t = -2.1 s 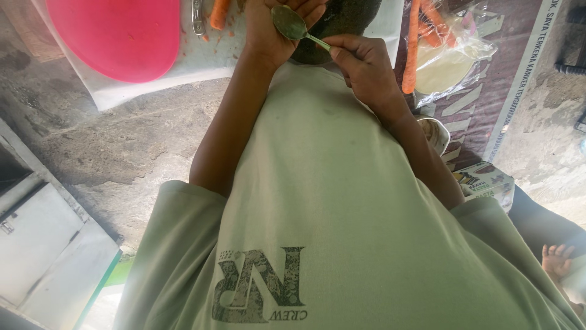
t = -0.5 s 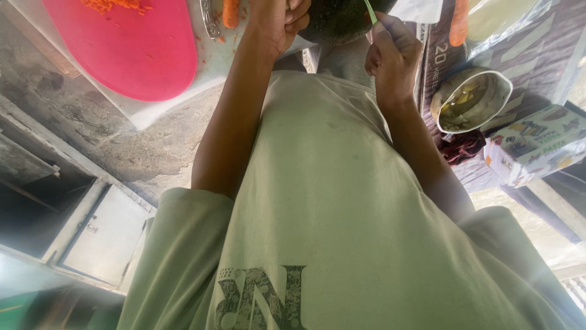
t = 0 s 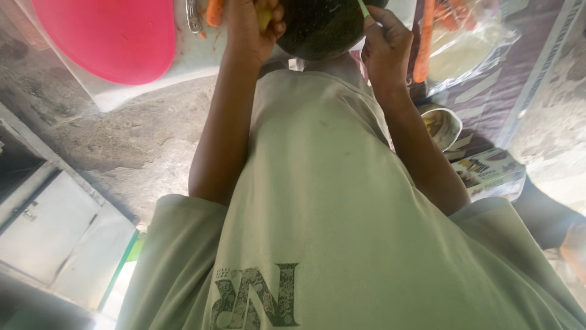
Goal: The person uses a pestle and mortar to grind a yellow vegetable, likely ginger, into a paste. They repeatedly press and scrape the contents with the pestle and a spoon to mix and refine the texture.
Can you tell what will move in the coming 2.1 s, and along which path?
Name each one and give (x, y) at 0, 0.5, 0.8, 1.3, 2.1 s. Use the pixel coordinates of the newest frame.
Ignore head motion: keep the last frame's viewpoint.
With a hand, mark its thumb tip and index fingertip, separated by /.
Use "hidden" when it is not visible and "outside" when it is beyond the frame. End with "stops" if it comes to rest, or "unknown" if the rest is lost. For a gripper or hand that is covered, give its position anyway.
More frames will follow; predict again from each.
yellow vegetable piece: (265, 18) (279, 8) (283, 8) hidden hidden
left hand: outside/(260, 2) outside outside outside unknown
right hand: (369, 19)/(360, 13) (362, 19)/(354, 12) (360, 21)/(354, 13) (362, 22)/(353, 16) (357, 24)/(351, 16)

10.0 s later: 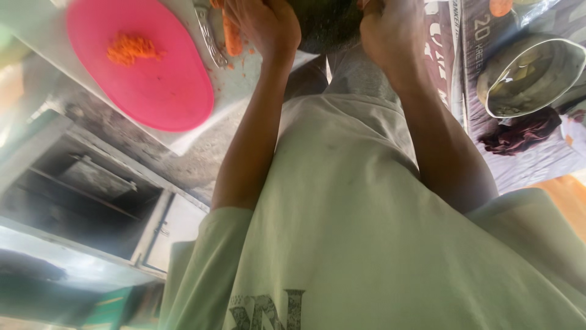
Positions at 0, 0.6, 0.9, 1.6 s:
right hand: outside (382, 0)/(377, 5) (361, 16)/(354, 16) (352, 32)/(351, 4)

